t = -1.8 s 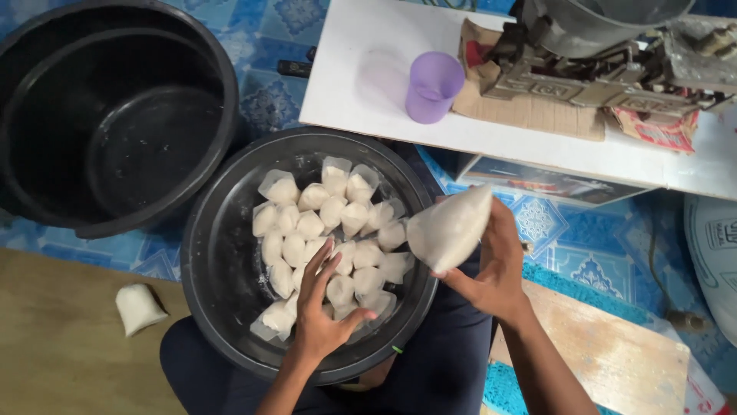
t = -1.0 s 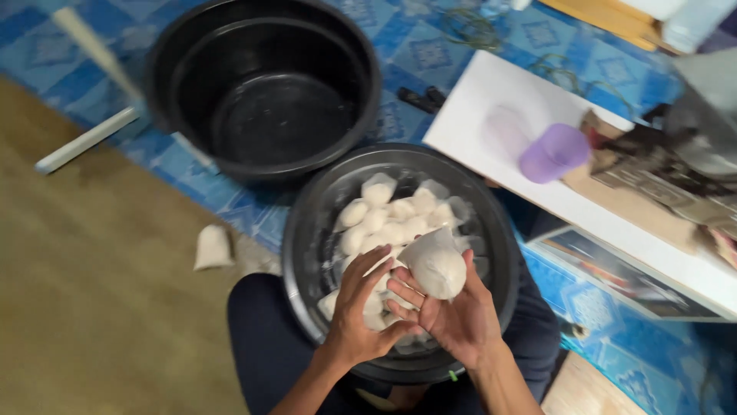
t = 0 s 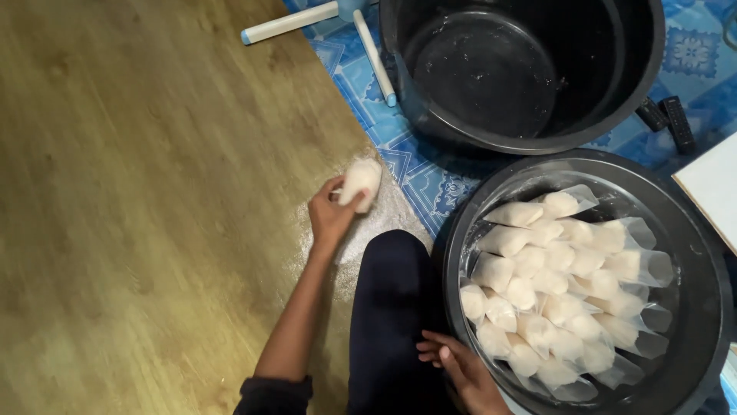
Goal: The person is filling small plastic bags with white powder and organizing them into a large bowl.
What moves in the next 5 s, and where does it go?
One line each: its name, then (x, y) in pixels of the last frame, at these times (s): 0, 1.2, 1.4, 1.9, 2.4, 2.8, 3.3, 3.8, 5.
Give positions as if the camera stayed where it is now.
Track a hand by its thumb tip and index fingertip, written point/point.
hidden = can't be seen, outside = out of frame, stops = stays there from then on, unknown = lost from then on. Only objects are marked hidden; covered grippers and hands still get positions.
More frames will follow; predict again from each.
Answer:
sealed bag of white powder: (360, 184) (341, 173) (342, 166) (341, 173) (342, 170) (330, 181) stops
open bag of white powder: (472, 302) (472, 302) (472, 302) (472, 302) (472, 302) (472, 302) (472, 302) (472, 302) (458, 294)
left hand: (364, 200)/(346, 180) (335, 190)/(354, 170) (337, 181)/(331, 147) (356, 189)/(331, 166) (371, 190)/(351, 169) (403, 211)/(393, 184) (467, 303)/(478, 279) (444, 306)/(464, 280) (442, 297)/(442, 286)
right hand: (443, 350)/(426, 337) (437, 363)/(428, 346) (436, 364)/(429, 346) (435, 360)/(427, 345) (427, 362)/(422, 344) (416, 371)/(412, 353) (504, 411)/(494, 395) (554, 402)/(557, 383) (453, 304)/(478, 316)

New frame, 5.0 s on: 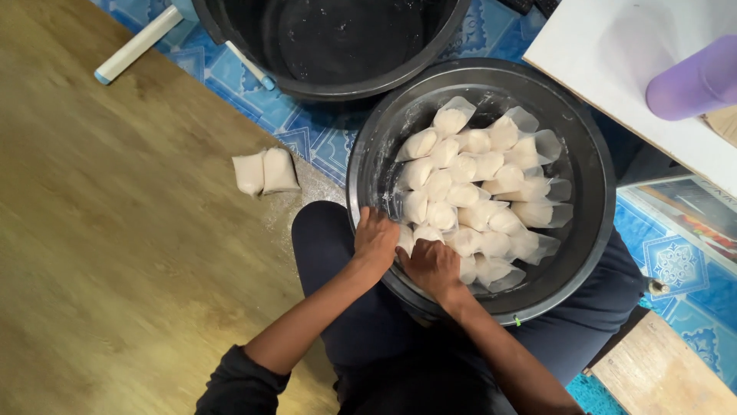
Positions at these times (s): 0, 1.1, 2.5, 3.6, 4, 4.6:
open bag of white powder: (403, 240) (427, 258) (667, 365) outside (725, 369) (651, 311)
left hand: (392, 247)/(389, 238) (410, 238)/(387, 249) (631, 325)/(577, 333) outside outside/(726, 312) (620, 261)/(627, 226)
right hand: (399, 251)/(427, 252) (447, 265)/(446, 282) (692, 325)/(710, 363) outside outside (714, 305)/(717, 315)

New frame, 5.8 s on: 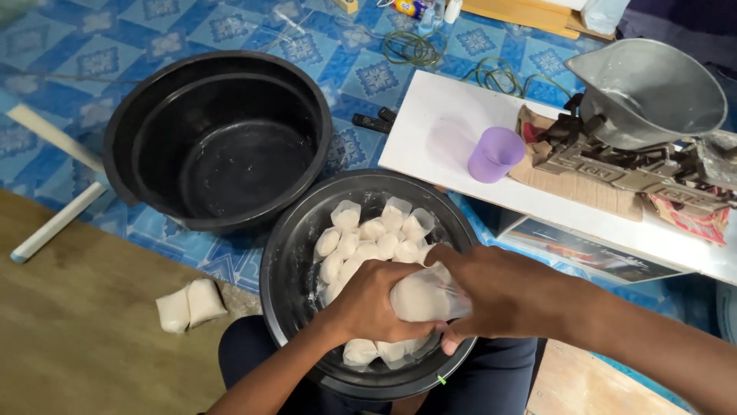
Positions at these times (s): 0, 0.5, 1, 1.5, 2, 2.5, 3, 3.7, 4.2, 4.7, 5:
open bag of white powder: (424, 296) (405, 294) (414, 307) (411, 308) (404, 317) (406, 323) (403, 313) (422, 274) (416, 271) (418, 285) (422, 287)
left hand: (430, 326)/(428, 291) (415, 319)/(410, 284) (426, 332)/(425, 300) (428, 336)/(425, 320) (408, 344)/(411, 325) (410, 349)/(414, 331) (411, 344)/(439, 299) (443, 284)/(428, 246) (436, 300)/(433, 263) (445, 316)/(442, 256) (439, 313)/(441, 280)
right hand: (453, 352)/(433, 276) (444, 320)/(450, 301) (459, 316)/(462, 317) (448, 320)/(467, 326) (448, 331)/(464, 332) (465, 340)/(478, 346) (428, 329)/(467, 358) (413, 260)/(425, 307) (463, 262)/(452, 213) (461, 274)/(451, 270) (466, 294)/(458, 270)

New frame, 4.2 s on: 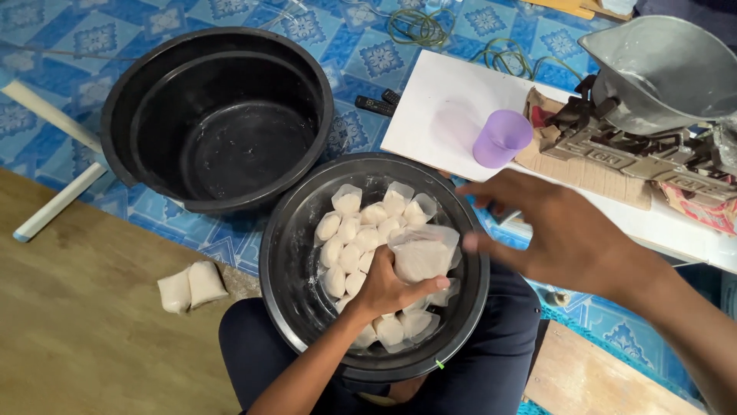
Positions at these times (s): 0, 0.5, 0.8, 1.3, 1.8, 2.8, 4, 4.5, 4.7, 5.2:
open bag of white powder: (421, 255) (424, 268) (427, 270) (432, 290) (424, 293) (414, 313) (432, 298) (431, 292) (431, 288) (422, 284)
left hand: (440, 284)/(439, 246) (450, 299)/(448, 240) (444, 296)/(447, 264) (440, 312)/(439, 278) (437, 313)/(439, 287) (416, 332)/(429, 310) (434, 318)/(443, 292) (455, 313)/(428, 299) (454, 307)/(436, 295) (445, 302)/(441, 277)
right hand: (470, 245)/(460, 196) (468, 258)/(457, 253) (472, 278)/(465, 254) (455, 331)/(471, 282) (463, 301)/(471, 297) (458, 322)/(474, 324) (465, 310)/(453, 258) (427, 269)/(428, 271) (424, 261)/(420, 258) (449, 280)/(457, 276)

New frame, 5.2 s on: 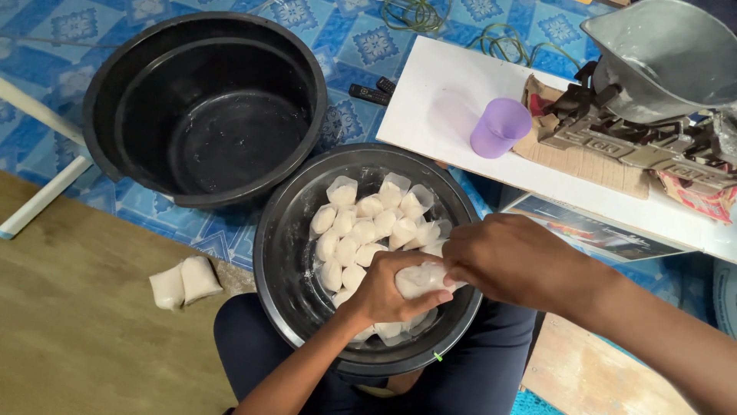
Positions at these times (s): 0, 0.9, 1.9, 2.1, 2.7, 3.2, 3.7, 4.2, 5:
open bag of white powder: (424, 280) (427, 301) (429, 314) (427, 315) (428, 313) (433, 285) (435, 274) (458, 256) (466, 255)
left hand: (447, 299)/(443, 273) (442, 326)/(439, 292) (440, 332)/(445, 309) (438, 333)/(442, 311) (439, 334)/(443, 310) (439, 303)/(440, 289) (448, 283)/(450, 264) (444, 248)/(442, 241) (474, 278)/(450, 211)
right hand: (451, 276)/(460, 272) (466, 304)/(482, 299) (464, 301)/(492, 309) (465, 313)/(471, 315) (474, 312)/(482, 315) (475, 292)/(465, 253) (461, 262)/(461, 257) (469, 244)/(470, 244) (472, 239)/(477, 238)

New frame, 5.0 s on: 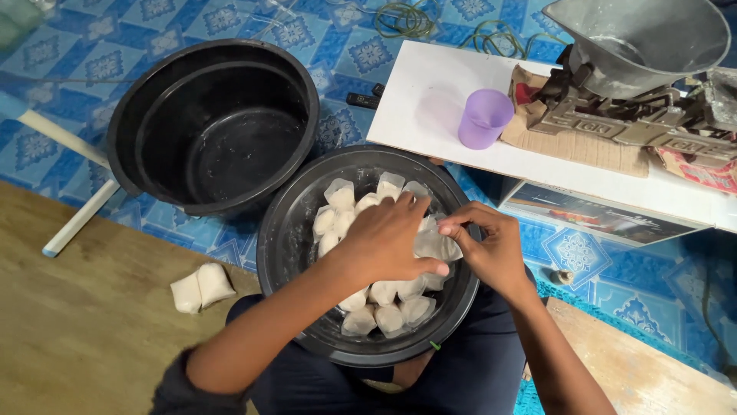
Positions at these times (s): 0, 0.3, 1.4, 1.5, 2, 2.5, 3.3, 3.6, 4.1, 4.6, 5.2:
open bag of white powder: (434, 244) (433, 241) (406, 255) (404, 256) (407, 262) (405, 268) (419, 291) (419, 303) (416, 317) (419, 287) hidden
left hand: (441, 266)/(420, 204) (423, 257)/(397, 242) (387, 256)/(379, 249) (387, 257)/(379, 250) (391, 264)/(385, 261) (388, 267)/(384, 265) (392, 287)/(383, 292) (408, 294)/(381, 307) (404, 310)/(391, 331) (402, 277)/(401, 295) (500, 258)/(486, 257)
right hand: (437, 228)/(442, 227) (434, 229)/(437, 229) (405, 264)/(411, 246) (407, 263)/(414, 251) (408, 266)/(414, 259) (426, 274)/(431, 278) (448, 288)/(445, 295) (443, 295)/(448, 315) (435, 313)/(448, 328) (431, 306)/(429, 309) (450, 274)/(453, 274)

